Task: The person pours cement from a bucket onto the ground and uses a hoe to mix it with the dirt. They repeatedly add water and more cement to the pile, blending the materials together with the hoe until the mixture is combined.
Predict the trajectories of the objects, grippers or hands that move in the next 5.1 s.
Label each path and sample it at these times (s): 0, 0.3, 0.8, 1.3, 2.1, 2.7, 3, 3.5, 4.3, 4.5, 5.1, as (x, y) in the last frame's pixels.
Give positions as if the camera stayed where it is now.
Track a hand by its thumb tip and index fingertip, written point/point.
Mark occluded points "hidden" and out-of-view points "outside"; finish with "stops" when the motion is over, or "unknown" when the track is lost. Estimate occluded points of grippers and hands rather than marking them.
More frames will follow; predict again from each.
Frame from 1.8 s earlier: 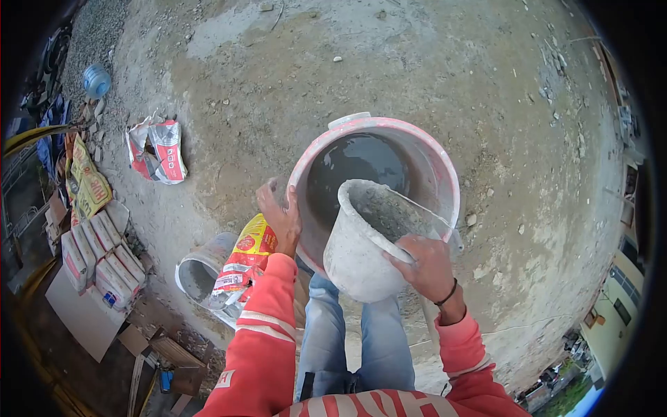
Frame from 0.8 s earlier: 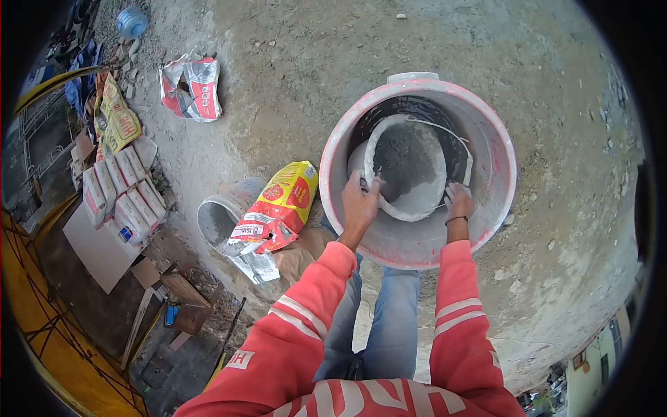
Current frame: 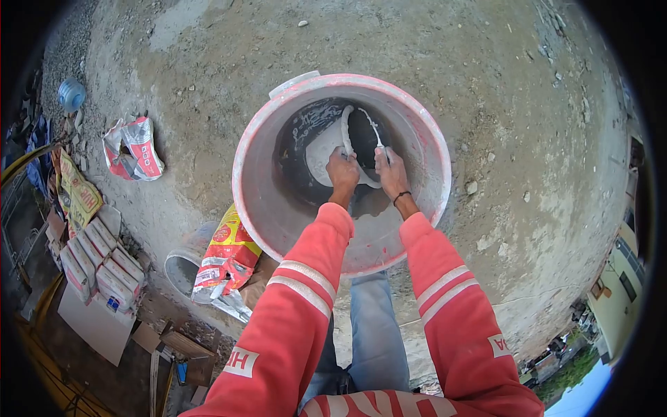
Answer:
small grey cement bucket: (346, 151) (343, 162) (347, 205) (345, 318) (376, 295) (376, 284) (370, 281) (356, 268) (385, 276) (384, 278) (367, 275)
white power strip with cord: hidden hidden (385, 319) (385, 319) (385, 319) (385, 319) (385, 319) (385, 319) (358, 314) (339, 362) (333, 361)
left hand: (355, 154)/(350, 155) (308, 173)/(307, 176) (294, 292)/(306, 282) (299, 393)/(312, 381) (376, 329)/(375, 325) (384, 321)/(383, 317) (377, 318)/(375, 315) (362, 313)/(363, 306) (380, 318)/(377, 315) (382, 318)/(380, 317) (372, 324)/(369, 313)
right hand: (377, 149)/(378, 161) (368, 182)/(371, 190) (380, 410)/(400, 374) outside (393, 336)/(394, 332) (398, 329)/(398, 326) (393, 328)/(393, 325) (401, 349)/(403, 346) (364, 360)/(358, 360) (348, 391)/(347, 394) (410, 338)/(413, 334)

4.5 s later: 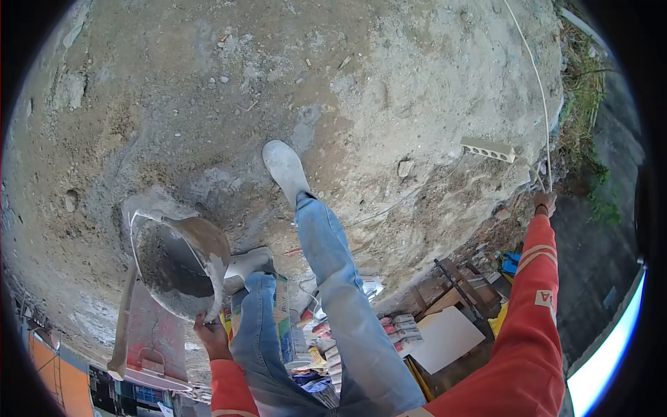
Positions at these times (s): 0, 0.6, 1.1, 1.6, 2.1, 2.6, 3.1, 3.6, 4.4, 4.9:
small grey cement bucket: (180, 266) (204, 261) (230, 255) (217, 257) (202, 299) (255, 289) (296, 285) stops
hoe with wooden handle: (126, 297) (126, 297) (126, 297) (126, 297) (126, 297) (130, 299) (122, 265) (167, 245) (161, 242) (141, 240)
left hand: (198, 314)/(199, 314) (216, 322)/(213, 311) (231, 326)/(231, 320) (202, 328)/(206, 319) (236, 358)/(242, 341) (262, 370)/(264, 367) (289, 344)/(292, 345) (143, 304)/(151, 291) (145, 274)/(145, 273) (132, 271)/(131, 272)
right hand: (542, 192)/(549, 193) (193, 263)/(193, 227) (149, 322)/(154, 310) (163, 339)/(165, 321) (211, 402)/(204, 389) (153, 373)/(143, 376) (120, 346)/(111, 336) (184, 350)/(168, 335) (91, 272)/(95, 270) (82, 267)/(85, 267)

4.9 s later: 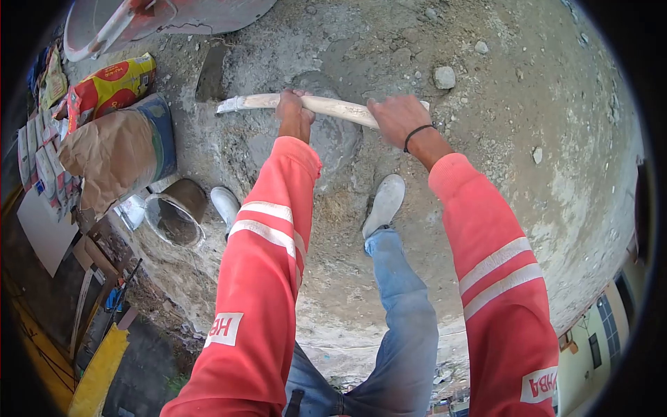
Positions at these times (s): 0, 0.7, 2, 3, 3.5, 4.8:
hoe with wooden handle: (307, 104) (313, 113) (199, 177) (344, 313) (325, 253) (314, 245)
left hand: (292, 91)/(294, 94) (332, 117)/(329, 118) (202, 170)/(202, 172) (315, 294)/(315, 301) (304, 256)/(305, 255) (274, 250)/(279, 250)
right hand: (384, 122)/(379, 113) (349, 236)/(361, 210) (224, 253)/(229, 238) (398, 327)/(408, 315) (307, 204)/(312, 208) (344, 186)/(348, 192)

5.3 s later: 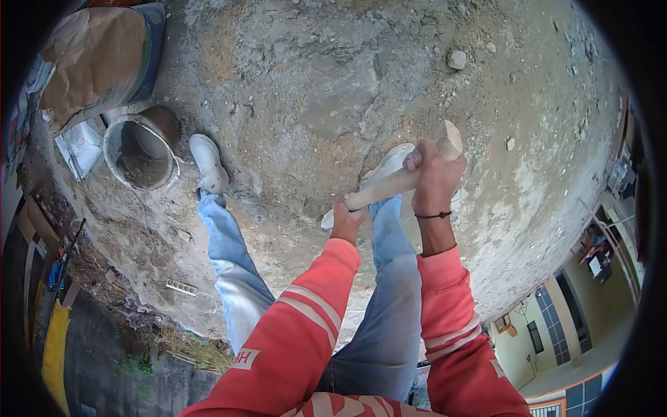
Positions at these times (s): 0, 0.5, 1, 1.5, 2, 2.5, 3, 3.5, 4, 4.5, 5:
hoe with wooden handle: (373, 193) (335, 242) (351, 186) (256, 68) (336, 76) (345, 49) (391, 54) (321, 137) (391, 89) (374, 153) (340, 173)
left hand: (342, 194)/(342, 195) (310, 245)/(313, 244) (319, 171)/(322, 174) (227, 41)/(225, 45) (342, 78)/(337, 80) (330, 33)/(332, 38) (390, 53)/(385, 58) (342, 165)/(335, 165) (391, 104)/(379, 100) (374, 193)/(368, 178) (337, 204)/(323, 191)
right hand: (420, 142)/(428, 140) (380, 174)/(387, 175) (478, 174)/(477, 176) (347, 123)/(347, 94) (391, 171)/(396, 154) (416, 88)/(410, 75) (420, 144)/(423, 131) (321, 270)/(341, 249) (359, 188)/(375, 178) (327, 282)/(349, 271) (292, 281)/(307, 274)

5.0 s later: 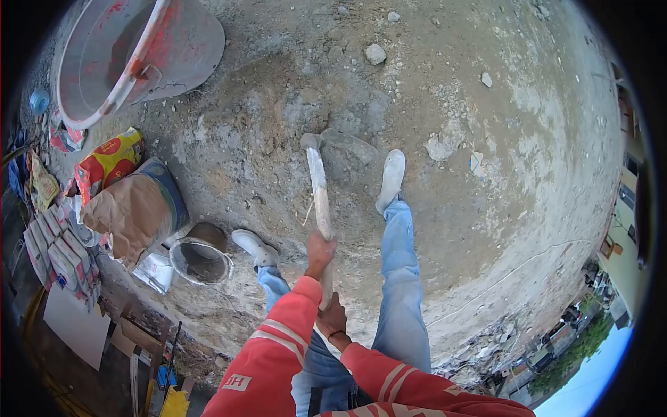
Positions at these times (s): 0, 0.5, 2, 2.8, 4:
hoe with wooden handle: (323, 217) (271, 234) (270, 244) (344, 139) (364, 200)
left hand: (336, 239)/(324, 233) (289, 245)/(282, 240) (279, 240)/(276, 240) (323, 225)/(314, 217) (342, 278)/(330, 263)
right hand: (316, 307)/(329, 299) (336, 228)/(340, 230) (398, 105)/(406, 92) (341, 108)/(346, 114) (366, 167)/(368, 171)

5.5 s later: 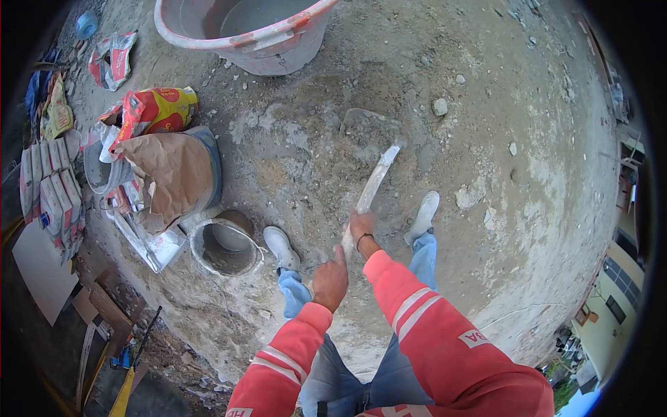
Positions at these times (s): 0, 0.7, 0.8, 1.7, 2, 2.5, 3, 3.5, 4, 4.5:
hoe with wooden handle: (366, 200) (364, 120) (356, 131) (394, 134) (358, 150) (355, 138) (340, 218) (266, 159) (356, 221) (325, 221)
left hand: (338, 271)/(334, 247) (355, 165)/(349, 150) (349, 177)/(341, 161) (351, 226)/(343, 211) (346, 226)/(343, 219) (352, 215)/(348, 211) (358, 232)/(351, 232) (271, 149)/(267, 152) (349, 204)/(348, 207) (313, 202)/(309, 205)
right hand: (349, 209)/(356, 214) (358, 108)/(359, 115) (348, 123)/(351, 129) (351, 169)/(369, 161) (339, 177)/(353, 173) (341, 170)/(354, 162) (349, 310)/(362, 288) (307, 203)/(310, 184) (431, 265)/(426, 245) (413, 254)/(406, 235)

